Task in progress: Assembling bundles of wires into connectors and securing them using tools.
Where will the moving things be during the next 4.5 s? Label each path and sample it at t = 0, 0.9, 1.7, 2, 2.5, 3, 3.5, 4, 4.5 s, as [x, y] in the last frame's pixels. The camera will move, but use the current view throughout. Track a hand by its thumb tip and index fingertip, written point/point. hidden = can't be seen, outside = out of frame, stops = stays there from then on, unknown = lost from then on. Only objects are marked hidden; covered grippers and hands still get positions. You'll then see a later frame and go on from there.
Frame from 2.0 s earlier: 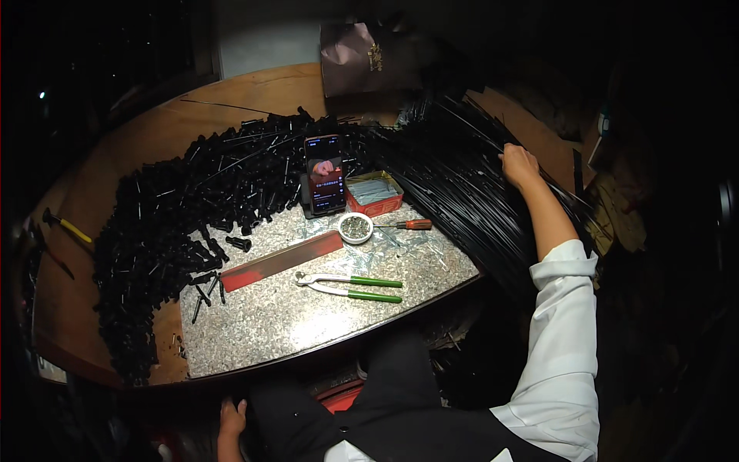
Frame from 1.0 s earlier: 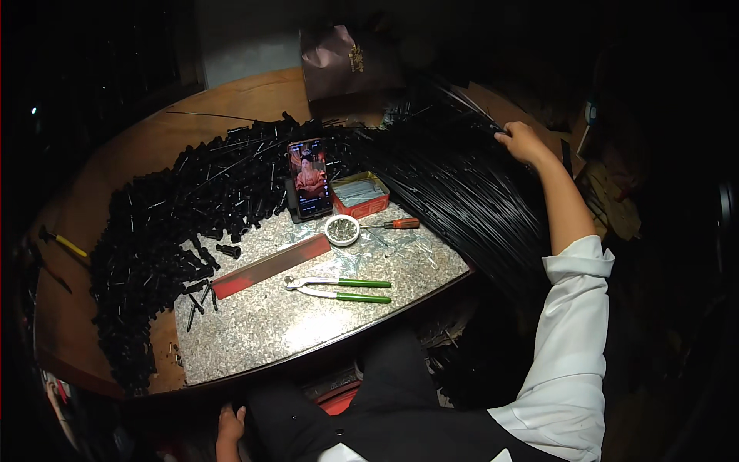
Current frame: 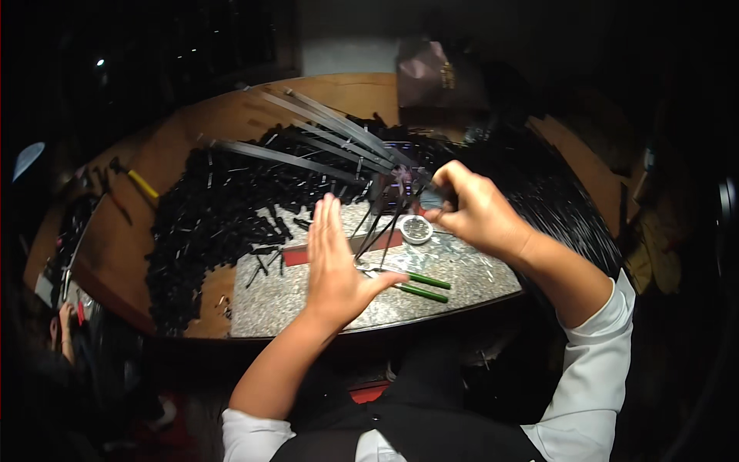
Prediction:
bundle of black umbrella ribs: [398, 179] [305, 220] [285, 215] [309, 215] [307, 255] [337, 238] [324, 298] [330, 310] [344, 311]
left hand: [398, 276]/[331, 203] [333, 230]/[325, 213] [300, 213]/[296, 211] [339, 217]/[333, 194] [286, 199]/[279, 185] [312, 189]/[311, 186] [330, 289]/[339, 272] [350, 354]/[347, 303] [357, 343]/[355, 299]
right hand: [431, 214]/[442, 188] [330, 230]/[340, 222] [437, 91]/[434, 96] [334, 200]/[344, 193] [355, 317]/[348, 306] [384, 298]/[366, 286] [369, 352]/[376, 358] [363, 350]/[358, 342] [387, 362]/[386, 351]

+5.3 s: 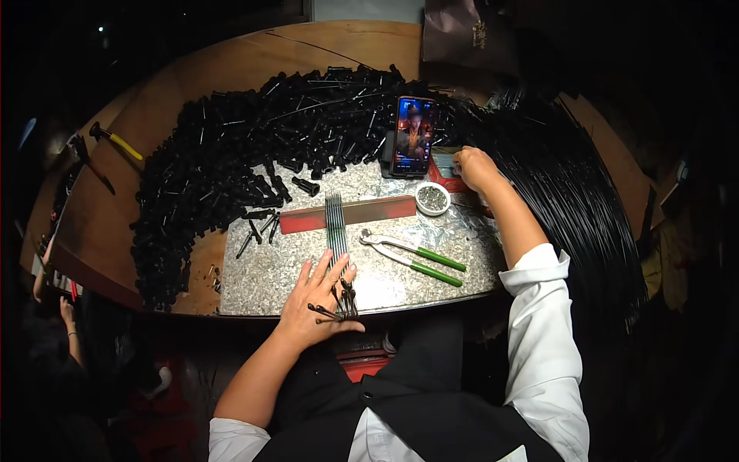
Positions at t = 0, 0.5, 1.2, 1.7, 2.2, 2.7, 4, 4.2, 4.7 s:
thin silver wire: hidden hidden hidden [407, 172] [346, 200] [344, 200] [353, 197] [353, 199] [347, 199]
right hand: [459, 168]/[455, 161] [449, 165]/[447, 163] [448, 166]/[447, 158] [418, 170]/[416, 165] [367, 200]/[352, 190] [365, 200]/[351, 190] [369, 193]/[367, 193] [369, 197]/[368, 197] [366, 198]/[362, 195]

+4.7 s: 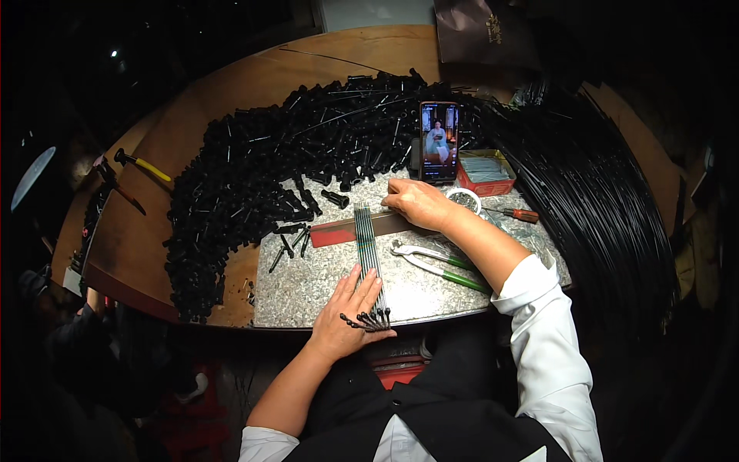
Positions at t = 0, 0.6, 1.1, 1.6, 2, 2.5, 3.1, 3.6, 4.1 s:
thin silver wire: hidden hidden hidden hidden hidden [417, 178] [384, 207] [383, 205] [377, 207]
right hand: [396, 207]/[392, 204] [381, 207]/[383, 204] [493, 169]/[489, 167] [488, 169]/[486, 168] [486, 166]/[484, 166] [438, 177]/[428, 171] [403, 202]/[396, 199] [402, 203]/[393, 198] [399, 205]/[387, 198]

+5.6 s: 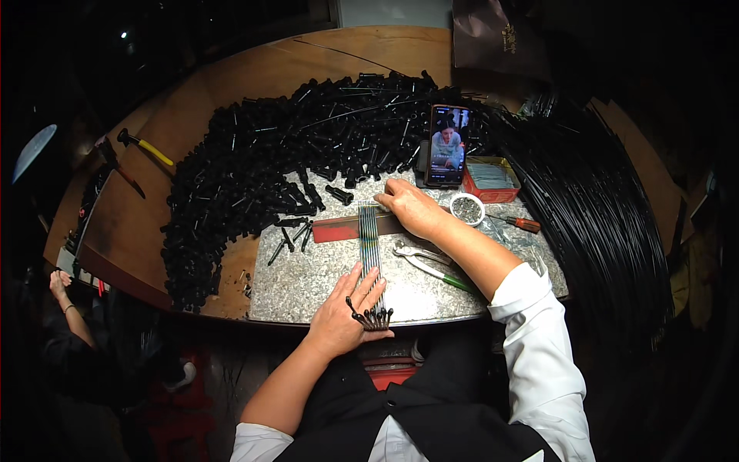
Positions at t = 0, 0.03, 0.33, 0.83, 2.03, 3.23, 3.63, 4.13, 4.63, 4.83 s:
thin silver wire: hidden hidden hidden hidden [428, 286] [409, 309] [411, 312] [421, 316] stops
right hand: [390, 206]/[384, 200] [390, 206]/[383, 200] [429, 194]/[414, 185] [492, 174]/[491, 174] [457, 284]/[443, 278] [447, 316]/[422, 303] [449, 320]/[426, 304] [462, 312]/[440, 301] [464, 318]/[436, 304] [464, 322]/[435, 309]

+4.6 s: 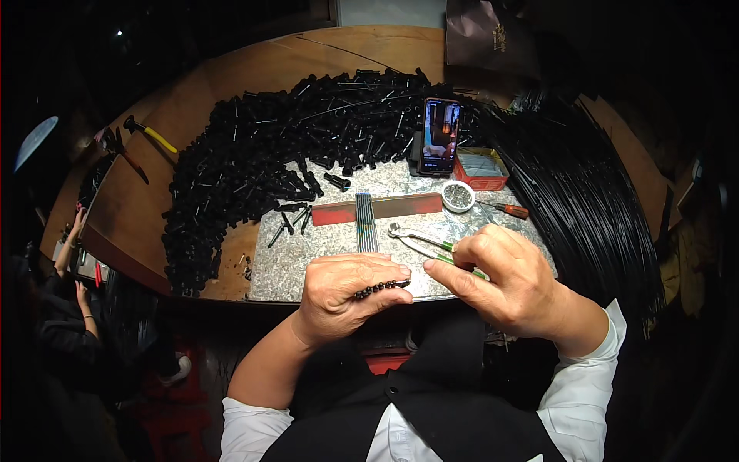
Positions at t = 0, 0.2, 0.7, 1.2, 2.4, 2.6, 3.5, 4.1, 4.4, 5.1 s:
bundle of black umbrella ribs: [368, 254] [369, 255] [370, 258] [370, 263] [383, 272] [365, 282] [399, 279] [392, 297] [403, 299] [385, 321]
thin silver wire: hidden hidden hidden hidden [440, 280] [449, 272] [419, 299] [414, 301] hidden hidden
thin silver wire: hidden hidden hidden hidden [424, 287] [435, 285] [415, 306] [415, 313] hidden hidden
thin silver wire: [416, 276] [417, 276] [395, 298] [347, 292] [278, 260] [211, 281] [403, 238] [393, 261] [389, 265] [384, 272]
left hand: [408, 301]/[405, 276] [412, 308]/[408, 279] [420, 327]/[421, 289] [396, 314]/[389, 289] [314, 249]/[325, 252] [319, 268]/[332, 266] [342, 284]/[346, 271] [402, 265]/[398, 218] [433, 336]/[413, 253] [373, 277]/[375, 268]
right hand: [458, 279]/[431, 261] [458, 282]/[431, 264] [428, 308]/[406, 276] [384, 295]/[370, 274] [376, 317]/[360, 307] [414, 267]/[382, 268] [380, 320]/[388, 316] [377, 338]/[374, 324] [382, 292]/[369, 296] [381, 293]/[378, 297]

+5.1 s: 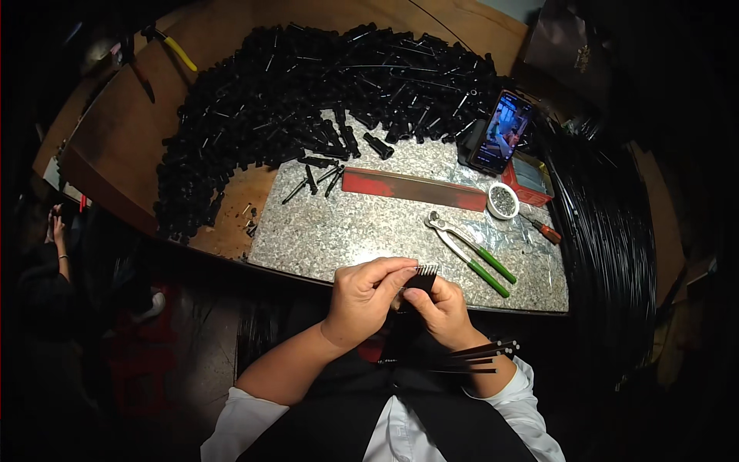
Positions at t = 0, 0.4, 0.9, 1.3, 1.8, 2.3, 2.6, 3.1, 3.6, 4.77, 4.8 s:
thin silver wire: [418, 268] [411, 269] [413, 269] [414, 265] [405, 259] [403, 262] [404, 260] [403, 259] [402, 261] stops
black plastic connector: hidden hidden hidden [251, 169] [379, 246] [389, 247] [395, 245] [392, 242] [393, 245] [398, 252] [399, 251]
left hand: [407, 273]/[411, 263] [394, 261]/[389, 224] [255, 161]/[249, 153] [259, 171]/[256, 157] [375, 243]/[385, 217] [386, 243]/[393, 221] [387, 244]/[396, 221] [387, 240]/[395, 219] [390, 244]/[395, 222] [386, 266]/[395, 254] [388, 269]/[397, 254]

